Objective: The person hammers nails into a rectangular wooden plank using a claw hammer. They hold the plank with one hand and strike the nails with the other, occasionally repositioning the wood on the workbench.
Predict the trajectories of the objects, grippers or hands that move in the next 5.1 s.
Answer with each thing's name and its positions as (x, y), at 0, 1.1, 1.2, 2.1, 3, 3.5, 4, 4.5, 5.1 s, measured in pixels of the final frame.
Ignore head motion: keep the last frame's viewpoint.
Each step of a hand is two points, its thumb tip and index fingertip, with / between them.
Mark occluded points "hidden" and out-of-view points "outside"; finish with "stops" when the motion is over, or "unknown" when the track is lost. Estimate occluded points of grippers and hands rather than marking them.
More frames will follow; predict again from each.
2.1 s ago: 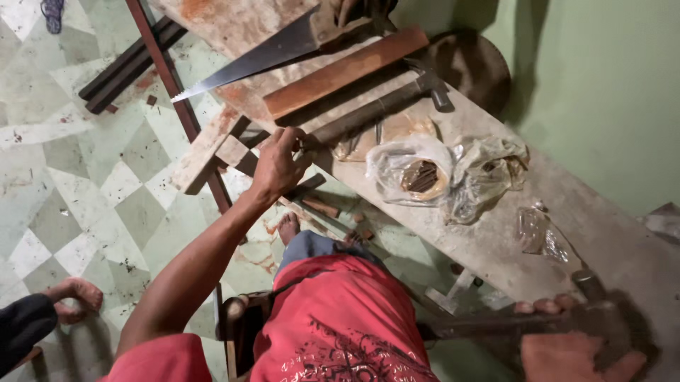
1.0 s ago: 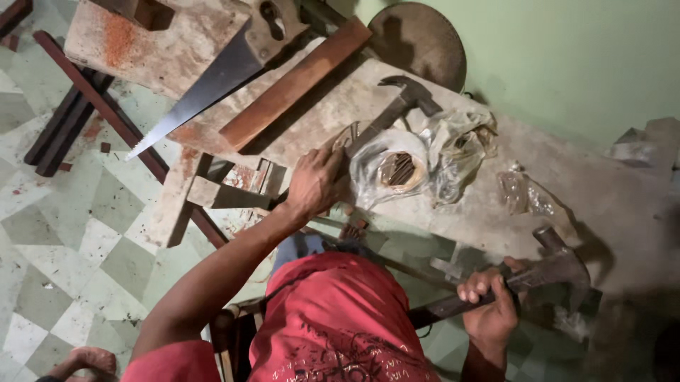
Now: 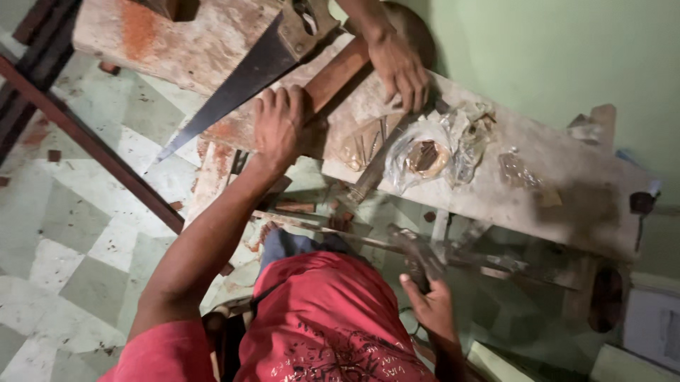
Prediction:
dark-handled claw hammer: (419, 267) (409, 229) (410, 228) (407, 219) (416, 210) (429, 206) (422, 212) (412, 217) (428, 207)
reddish-brown rectangular wooden plank: (329, 80) (285, 177) (283, 177) (265, 175) (258, 129) stops
left hand: (324, 121)/(293, 93) (259, 213)/(292, 215) (260, 214)/(289, 215) (245, 235)/(226, 228) (226, 153)/(214, 122) (298, 113)/(295, 89) (314, 107)/(316, 97) (315, 124)/(321, 120) (466, 291)/(595, 227)
right hand: (404, 278)/(408, 266) (407, 245)/(402, 231) (406, 243)/(403, 230) (401, 237)/(400, 217) (412, 228)/(415, 217) (425, 226)/(419, 214) (427, 233)/(429, 240) (416, 238)/(416, 238) (413, 235)/(413, 230)

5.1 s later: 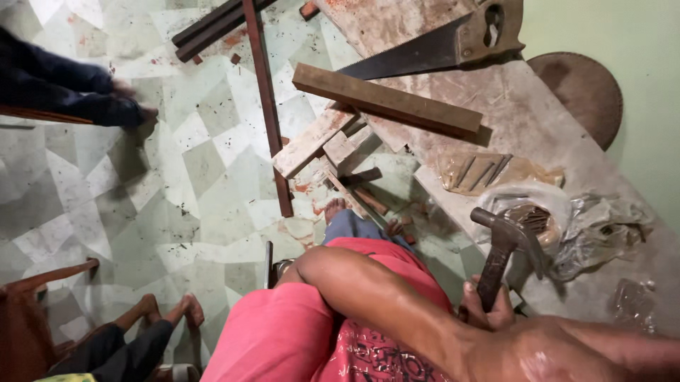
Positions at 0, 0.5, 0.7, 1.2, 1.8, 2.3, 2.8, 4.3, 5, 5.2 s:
dark-handled claw hammer: (496, 265) (499, 258) (489, 271) (482, 270) (477, 268) (474, 270) (479, 270) (556, 166) (512, 140) (504, 138)
reddish-brown rectangular wooden plank: (387, 101) (387, 101) (387, 101) (383, 100) (383, 97) (381, 97) (386, 96) (366, 94) stops
left hand: (479, 332)/outside (523, 375)/(641, 370) (426, 220)/(459, 189) (382, 116)/(385, 84) (386, 114)/(382, 87) (382, 116)/(379, 88) (418, 94)/(429, 76) (455, 114)/(457, 106) (454, 115)/(454, 105) (453, 117)/(452, 103)
right hand: (462, 280)/(465, 276) (471, 289)/(476, 284) (466, 290)/(469, 284) (461, 292)/(464, 286) (456, 290)/(460, 284) (455, 287)/(460, 297) (460, 287)/(462, 291) (571, 221)/(588, 178) (527, 186)/(535, 140) (523, 184)/(529, 139)

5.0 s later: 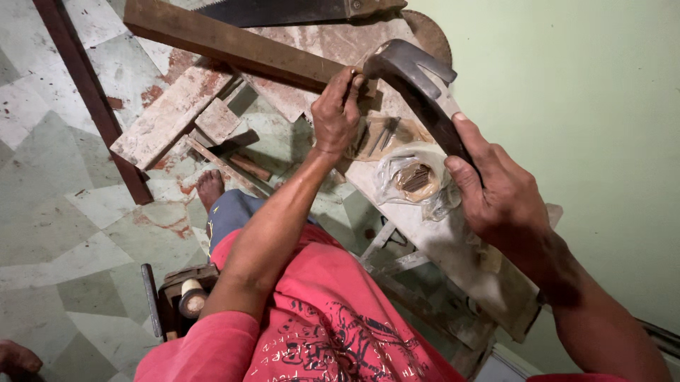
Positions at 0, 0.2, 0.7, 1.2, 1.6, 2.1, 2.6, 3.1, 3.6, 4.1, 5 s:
dark-handled claw hammer: (438, 119) (429, 116) (406, 99) (404, 97) (413, 91) (426, 92) (394, 92) (403, 83) (407, 88) (411, 99) (438, 61)
small metal nail: (356, 72) (355, 73) (357, 75) (359, 78) (361, 79) (360, 76) (361, 78) (363, 80) (364, 82) (374, 86) (374, 86)
left hand: (357, 82)/(356, 70) (354, 83)/(353, 67) (345, 94)/(353, 70) (345, 99)/(353, 71) (349, 91)/(362, 75) (363, 85)/(362, 80) (349, 99)/(359, 72) (360, 88)/(362, 80) (365, 91)/(363, 81) (326, 89)/(318, 55) (311, 89)/(296, 49)
right hand: (453, 165)/(460, 119) (449, 163)/(452, 117) (432, 149)/(431, 99) (430, 149)/(428, 98) (439, 143)/(453, 104) (451, 151)/(454, 95) (424, 145)/(419, 89) (435, 134)/(428, 85) (433, 138)/(440, 92) (436, 150)/(435, 93) (468, 123)/(474, 56)

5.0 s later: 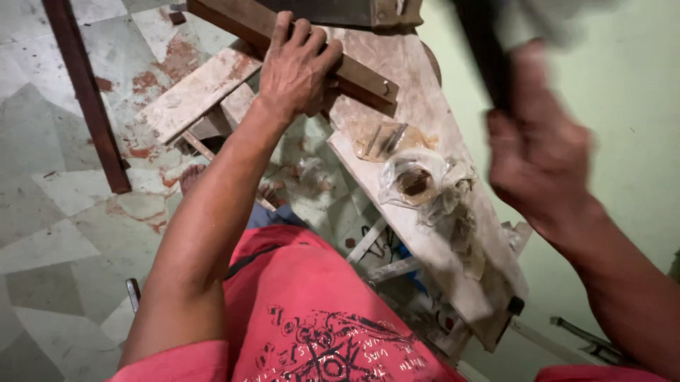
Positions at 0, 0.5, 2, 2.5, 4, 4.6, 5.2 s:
dark-handled claw hammer: (491, 58) (529, 73) (478, 83) (464, 98) (468, 94) (463, 86) (440, 94)
reddish-brown rectangular wooden plank: (292, 48) (294, 47) (315, 60) (321, 63) (312, 59) (320, 60) (333, 62)
left hand: (338, 84)/(333, 45) (337, 80)/(334, 46) (346, 84)/(353, 57) (346, 79)/(356, 58) (339, 74)/(348, 60) (355, 87)/(354, 59) (364, 95)/(360, 58)
right hand: (504, 116)/(530, 54) (512, 129)/(554, 74) (491, 131)/(514, 90) (447, 138)/(468, 114) (484, 136)/(488, 110) (440, 129)/(443, 123) (411, 102)/(419, 107)

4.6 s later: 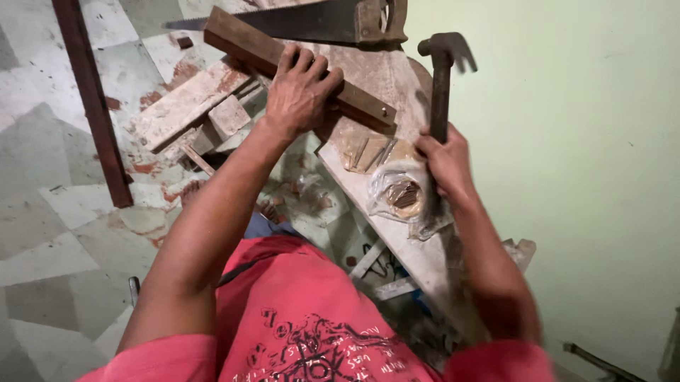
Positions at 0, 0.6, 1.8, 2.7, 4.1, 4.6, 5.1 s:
dark-handled claw hammer: (440, 95) (422, 106) (432, 207) (407, 229) (397, 218) (389, 209) (383, 201)
reddish-brown rectangular wooden plank: (300, 72) (304, 75) (304, 77) (304, 92) (279, 87) (269, 95) (268, 89)
left hand: (337, 98)/(334, 71) (345, 105)/(340, 71) (334, 107)/(341, 72) (315, 123)/(329, 88) (289, 117)/(281, 77) (282, 123)/(270, 86) (270, 125)/(263, 71)
right hand: (420, 138)/(422, 132) (394, 113)/(403, 118) (413, 221)/(411, 236) (392, 248)/(389, 256) (379, 241)/(378, 244) (374, 232)/(374, 232) (368, 229)/(368, 229)

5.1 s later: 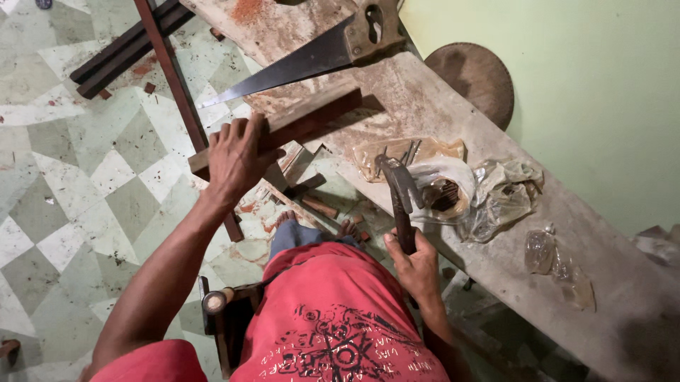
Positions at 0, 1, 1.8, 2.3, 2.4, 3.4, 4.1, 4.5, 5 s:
dark-handled claw hammer: (401, 207) (396, 216) (378, 199) (367, 207) (373, 204) (413, 180) (433, 167) (425, 136) (374, 86)
reddish-brown rectangular wooden plank: (276, 129) (284, 129) (285, 132) (285, 132) (285, 132) (285, 132) (292, 127) (269, 111) (299, 81)
left hand: (279, 159)/(261, 118) (255, 164)/(243, 164) (243, 326)/(252, 333) (257, 327)/(255, 326) (251, 322)/(239, 331) (159, 247)/(171, 248) (198, 126)/(199, 127) (165, 77)/(167, 85) outside/(266, 20)
right hand: (387, 237)/(391, 238) (383, 243)/(389, 239) (367, 230)/(371, 226) (362, 238)/(366, 231) (364, 236)/(369, 229) (390, 208)/(395, 205) (399, 187)/(409, 188) (393, 162)/(403, 155) (349, 122)/(360, 109)

